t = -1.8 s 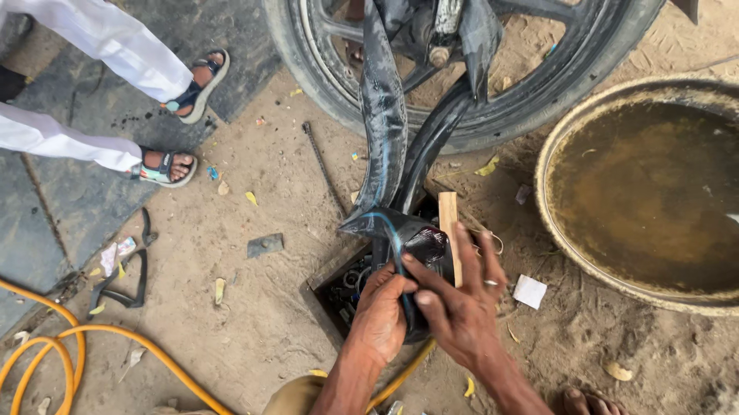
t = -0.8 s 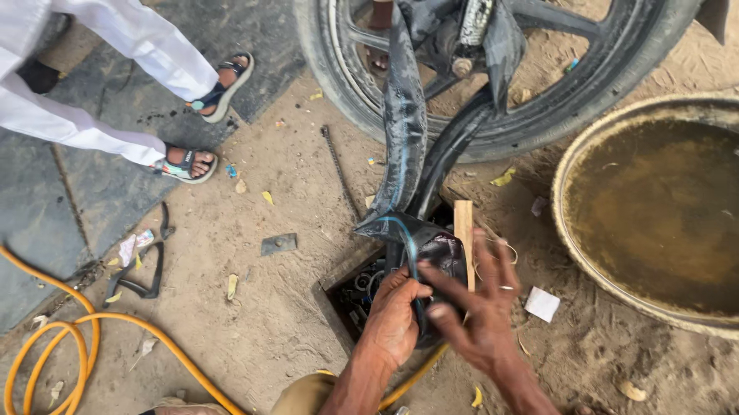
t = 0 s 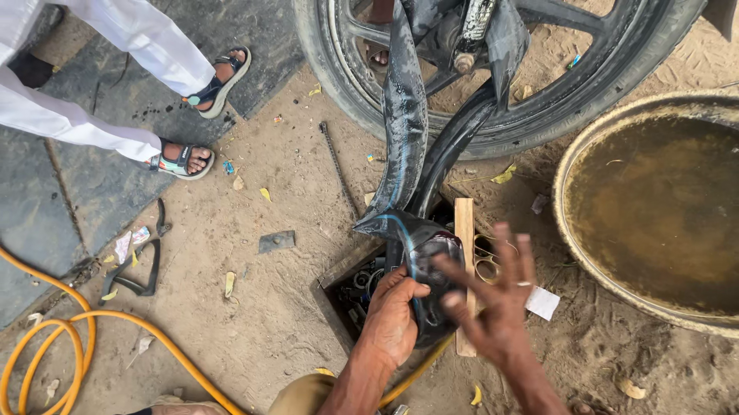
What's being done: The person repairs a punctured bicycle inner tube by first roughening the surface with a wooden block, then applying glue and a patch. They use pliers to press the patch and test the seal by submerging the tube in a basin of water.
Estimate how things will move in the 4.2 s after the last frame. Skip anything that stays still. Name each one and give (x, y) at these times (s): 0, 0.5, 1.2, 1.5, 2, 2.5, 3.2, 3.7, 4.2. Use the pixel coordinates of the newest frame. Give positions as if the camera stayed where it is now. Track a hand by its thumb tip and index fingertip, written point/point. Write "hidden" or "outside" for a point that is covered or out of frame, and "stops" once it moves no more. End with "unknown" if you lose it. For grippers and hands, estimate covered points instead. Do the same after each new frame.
left hand: (426, 291)/(434, 270) (423, 288)/(427, 271) (424, 285)/(431, 272) (423, 288)/(427, 274) (421, 292)/(425, 276) (424, 293)/(426, 283) (429, 293)/(440, 277) stops
right hand: (441, 292)/(439, 259) (439, 291)/(435, 262) (438, 290)/(438, 260) (437, 294)/(432, 266) (455, 281)/(445, 258) (438, 298)/(430, 277) (445, 290)/(467, 241) (478, 261)/(514, 250) (441, 304)/(451, 262)

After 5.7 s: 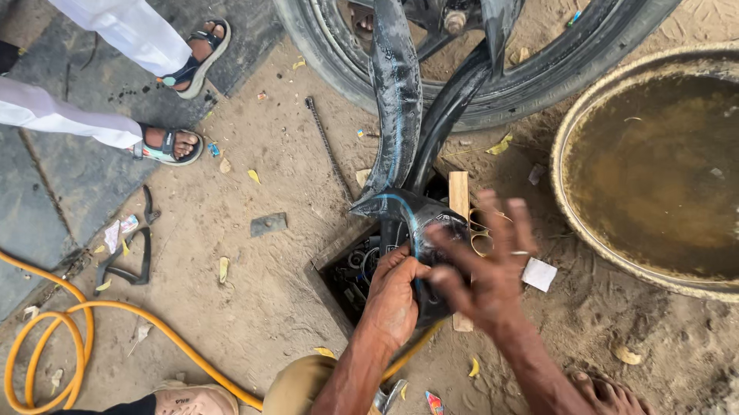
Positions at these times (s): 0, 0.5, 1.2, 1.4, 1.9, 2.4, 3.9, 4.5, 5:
left hand: (424, 268)/(432, 252) (421, 266)/(426, 247) (417, 267)/(424, 252) (420, 267)/(429, 252) (419, 271)/(422, 265) (424, 272)/(436, 249) (415, 270)/(420, 256) (427, 277)/(440, 251) (429, 281)/(439, 252)
right hand: (433, 266)/(437, 234) (436, 272)/(439, 242) (434, 276)/(435, 248) (433, 277)/(436, 246) (430, 275)/(420, 253) (452, 258)/(443, 237) (438, 285)/(426, 276) (589, 221)/(570, 251) (561, 226)/(581, 233)

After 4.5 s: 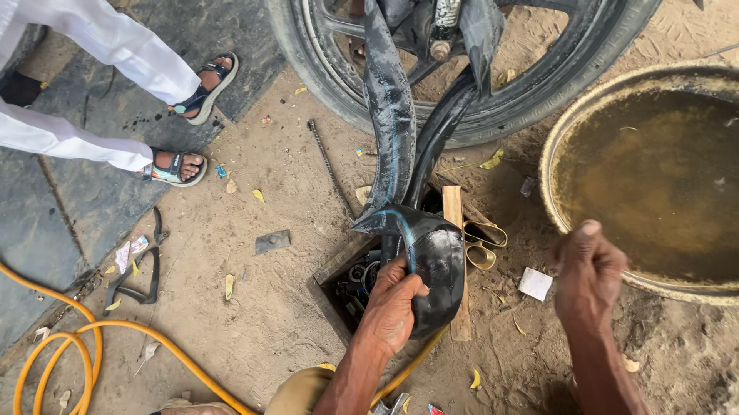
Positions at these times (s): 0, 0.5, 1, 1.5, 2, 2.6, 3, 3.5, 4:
black rubber inner tube: (404, 219) (408, 222) (407, 216) (413, 219) (416, 223) (419, 221) (415, 225) (408, 225) (408, 225)
small round tire patch: hidden outside outside outside (726, 353) (642, 323) (566, 296) (491, 261) (475, 264)
left hand: (425, 290)/(436, 264) (426, 293)/(435, 265) (427, 293)/(435, 257) (410, 268)/(384, 236) (399, 266)/(373, 232) (417, 257)/(402, 223) (449, 277)/(449, 255) (482, 287)/(477, 276) (462, 268)/(466, 268)
right hand: (576, 231)/(560, 260) (549, 236)/(568, 243) outside outside outside (630, 203)/(662, 226) (573, 251)/(546, 257) (507, 262)/(500, 251) (499, 276)/(492, 264)

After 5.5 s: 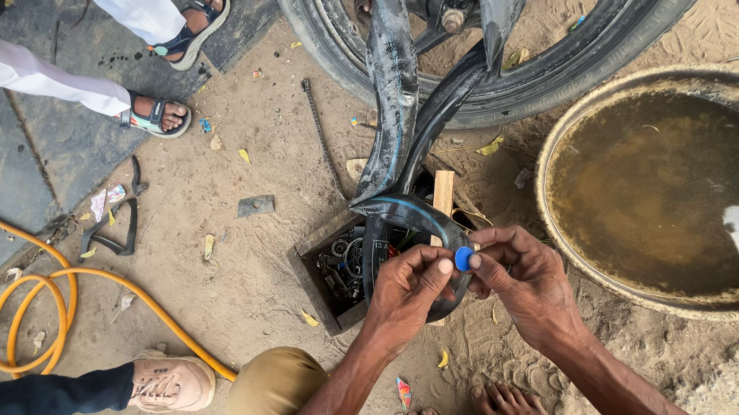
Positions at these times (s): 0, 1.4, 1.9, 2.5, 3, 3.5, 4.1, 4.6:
small round tire patch: (464, 258) (464, 263) (464, 265) (464, 269) (464, 267) (463, 269) stops
left hand: (449, 264)/(458, 265) (452, 271)/(458, 269) (453, 274)/(457, 271) (457, 279)/(458, 274) (456, 276)/(458, 277) (453, 285)/(449, 282) stops
right hand: (475, 261)/(473, 252) (474, 267)/(466, 255) (472, 270)/(464, 257) (473, 279)/(466, 263) (471, 276)/(470, 252) (471, 278)/(476, 261) (465, 286)/(465, 272) (482, 264)/(484, 261)

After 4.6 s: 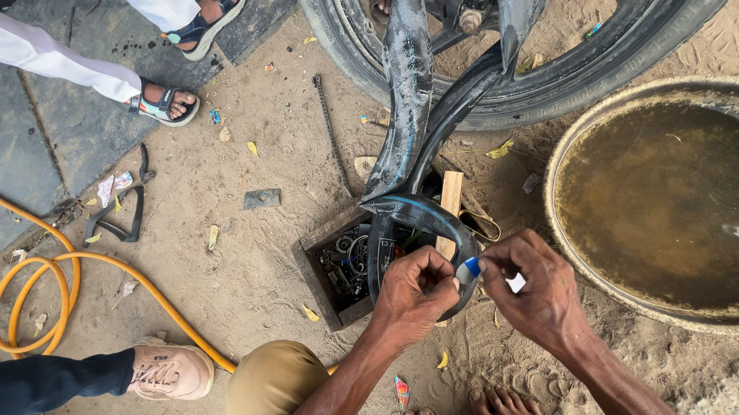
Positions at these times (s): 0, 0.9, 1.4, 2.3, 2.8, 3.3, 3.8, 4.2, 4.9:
small round tire patch: (464, 273) (459, 267) (458, 270) (553, 224) (539, 235) (467, 258) (446, 262) stops
blue patch backing film: (473, 266) (500, 153) stops
left hand: (456, 288)/(451, 286) (447, 279)/(447, 277) (448, 281)/(448, 278) (453, 296)/(446, 263) (420, 294)/(442, 266) (407, 305)/(432, 269) stops
right hand: (487, 267)/(490, 264) (504, 263)/(514, 264) (480, 294)/(470, 283) (571, 234)/(578, 220) (567, 241)/(565, 237) (488, 256)/(485, 253) (463, 261)/(461, 258) (460, 262)/(459, 262) (455, 264)/(462, 253)

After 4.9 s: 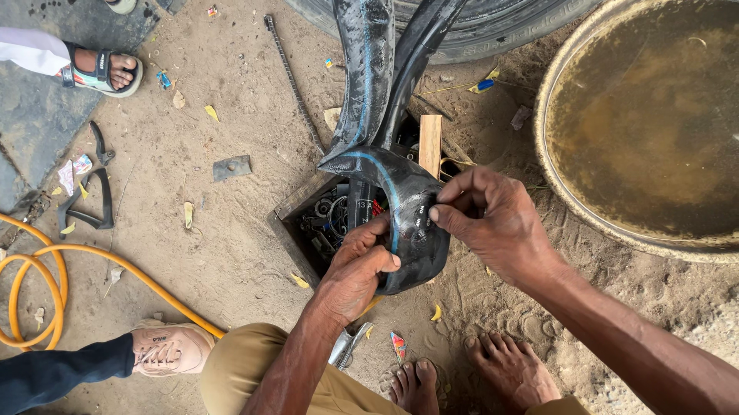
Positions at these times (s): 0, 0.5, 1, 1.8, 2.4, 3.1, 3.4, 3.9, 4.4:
black rubber inner tube: (383, 167) (382, 166) (380, 167) (383, 170) (379, 167) (365, 162) (239, 135) (282, 121) (259, 112)
small round tire patch: (424, 219) (414, 219) (418, 218) (422, 220) (417, 222) (378, 227) hidden hidden hidden
flat wooden block: (430, 165) (430, 165) (430, 165) (430, 165) (430, 165) (430, 165) (429, 199) (362, 198) (382, 214)
brass-handled scissors: (451, 168) (451, 168) (451, 168) (451, 168) (451, 168) (451, 168) (451, 168) (451, 168) (399, 158)
left hand: (394, 265)/(417, 220) (391, 247)/(409, 221) (394, 246)/(410, 226) (414, 254)/(425, 254) (405, 242)/(411, 225) (384, 238)/(389, 229) (212, 222)/(212, 197) (222, 184)/(227, 164) (205, 185)/(203, 159)
right hand: (435, 215)/(442, 203) (460, 192)/(455, 186) (418, 229)/(445, 158) (426, 215)/(461, 160) (433, 225)/(451, 157) (482, 195)/(484, 186) (455, 199)/(419, 174) (379, 221)/(360, 191) (432, 173)/(433, 154)

